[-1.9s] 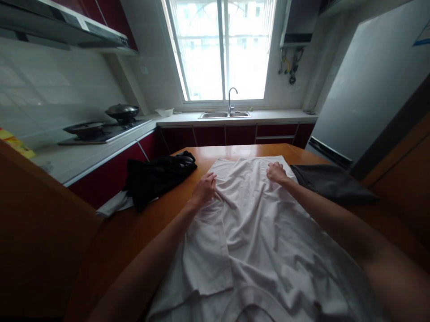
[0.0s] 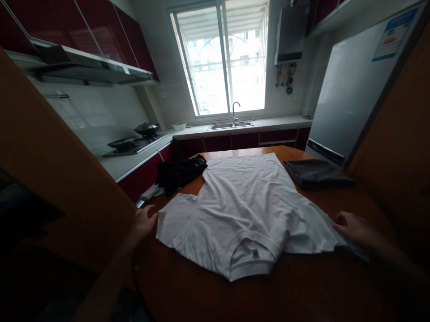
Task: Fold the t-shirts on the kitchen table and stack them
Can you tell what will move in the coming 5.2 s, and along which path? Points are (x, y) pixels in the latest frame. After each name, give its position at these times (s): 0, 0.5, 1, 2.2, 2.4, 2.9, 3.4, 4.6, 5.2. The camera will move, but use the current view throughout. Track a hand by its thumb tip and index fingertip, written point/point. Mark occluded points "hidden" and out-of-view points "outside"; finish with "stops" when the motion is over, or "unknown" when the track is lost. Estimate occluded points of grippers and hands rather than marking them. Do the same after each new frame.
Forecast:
white t-shirt: (246, 200) (244, 202) (244, 202) (241, 204) (242, 204) (240, 205) (242, 203) (247, 218) (242, 217)
left hand: (156, 211)/(154, 208) (179, 232)/(181, 222) (207, 277)/(220, 262) (174, 232)/(179, 223) (173, 233)/(178, 222) (173, 232)/(178, 222) (172, 233)/(178, 217) (207, 235)/(210, 219) (206, 169)/(207, 167)
right hand: (332, 225)/(336, 225) (341, 209)/(346, 211) (309, 265)/(302, 259) (338, 221)/(345, 225) (346, 209)/(344, 205) (330, 206)/(337, 213) (331, 194)/(328, 191) (291, 218)/(293, 204) (260, 180)/(262, 175)

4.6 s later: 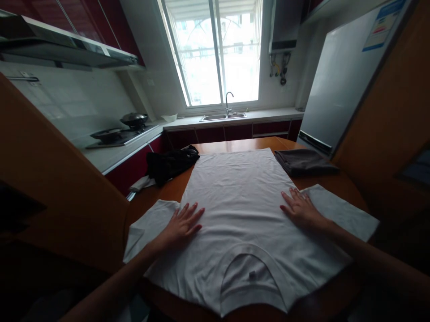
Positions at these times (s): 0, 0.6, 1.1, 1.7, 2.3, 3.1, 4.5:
left hand: (200, 225)/(203, 210) (198, 161)/(199, 159) (215, 158)/(213, 156) (221, 157)/(218, 153) (244, 189)/(246, 175) outside/(258, 276) (149, 235)/(134, 227)
right hand: (281, 205)/(283, 193) (252, 171)/(254, 166) (256, 154)/(259, 152) (252, 151)/(255, 147) (243, 177)/(241, 170) (265, 255)/(254, 232) (178, 268)/(168, 252)

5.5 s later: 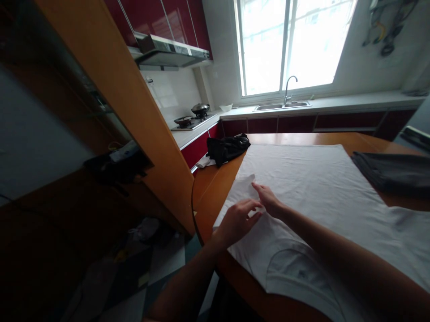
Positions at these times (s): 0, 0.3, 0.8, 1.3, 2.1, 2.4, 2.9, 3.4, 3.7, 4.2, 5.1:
left hand: (261, 213)/(265, 209) (235, 189)/(239, 188) (226, 210)/(232, 206) (227, 193)/(234, 190) (241, 200)/(245, 189) (233, 216)/(241, 204) (218, 236)/(223, 237) (218, 204)/(222, 206) (239, 178)/(239, 181) (236, 178)/(236, 181) (248, 193)/(250, 183)
right hand: (252, 183)/(253, 192) (252, 194)/(249, 192) (254, 188)/(250, 178) (261, 194)/(258, 183) (267, 196)/(260, 187) (256, 196)/(251, 187) (242, 196)/(238, 186) (237, 195)/(237, 181) (253, 181)/(249, 178) (260, 179)/(259, 179) (263, 177)/(259, 176)

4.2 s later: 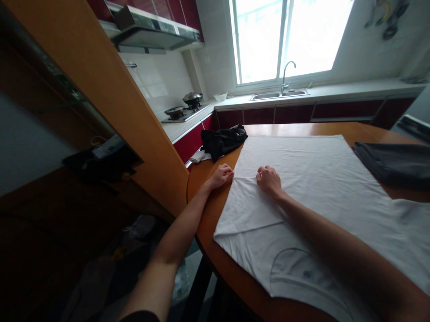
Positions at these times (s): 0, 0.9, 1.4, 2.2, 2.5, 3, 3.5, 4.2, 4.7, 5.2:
left hand: (234, 173)/(234, 176) (247, 189)/(249, 178) (244, 182)/(240, 171) (252, 199)/(254, 182) (251, 226)/(257, 205) (230, 235)/(232, 210) (217, 235)/(221, 240) (251, 248)/(259, 219) (267, 256)/(277, 222) (268, 239)/(279, 217)
right hand: (259, 173)/(258, 173) (262, 171)/(258, 170) (261, 173)/(257, 172) (265, 171)/(260, 170) (247, 180)/(246, 171) (246, 181)/(246, 172) (246, 180)/(247, 172) (246, 180)/(246, 171) (246, 180)/(246, 172) (253, 171)/(253, 164)

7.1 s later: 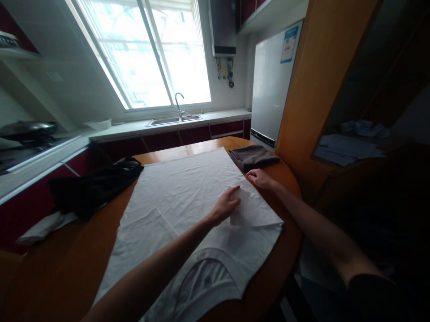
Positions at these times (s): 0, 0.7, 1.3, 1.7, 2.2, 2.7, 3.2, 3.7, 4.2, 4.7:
left hand: (239, 200)/(242, 186) (230, 204)/(237, 192) (228, 202)/(229, 194) (227, 192)/(224, 194) (231, 184)/(235, 180) (253, 189)/(255, 177) (224, 169)/(223, 160) (167, 223)/(170, 210) (170, 227)/(173, 213) (186, 231)/(192, 212)
right hand: (247, 176)/(245, 177) (245, 180)/(244, 183) (251, 174)/(247, 176) (250, 209)/(246, 195) (249, 216)/(246, 197) (251, 235)/(247, 209) (260, 184)/(257, 173) (229, 190)/(227, 185) (224, 186)/(226, 187) (249, 190)/(242, 183)

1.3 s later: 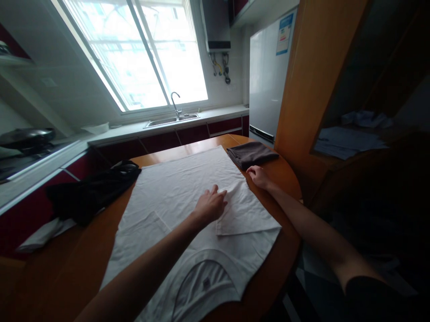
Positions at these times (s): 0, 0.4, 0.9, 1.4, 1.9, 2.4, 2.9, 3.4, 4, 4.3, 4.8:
left hand: (226, 202)/(227, 194) (225, 191)/(222, 194) (229, 183)/(233, 179) (252, 187)/(253, 175) (221, 169)/(220, 159) (166, 226)/(168, 212) (168, 229)/(171, 216) (184, 234)/(190, 213) (247, 199)/(250, 186) (250, 192)/(253, 182) (236, 184)/(238, 175)
right hand: (249, 172)/(245, 174) (249, 208)/(245, 193) (247, 215)/(245, 196) (250, 234)/(246, 208) (258, 182)/(255, 171) (228, 189)/(225, 185) (223, 186)/(225, 186) (247, 189)/(240, 182) (256, 223)/(249, 202) (254, 224)/(250, 202) (244, 194)/(243, 181)

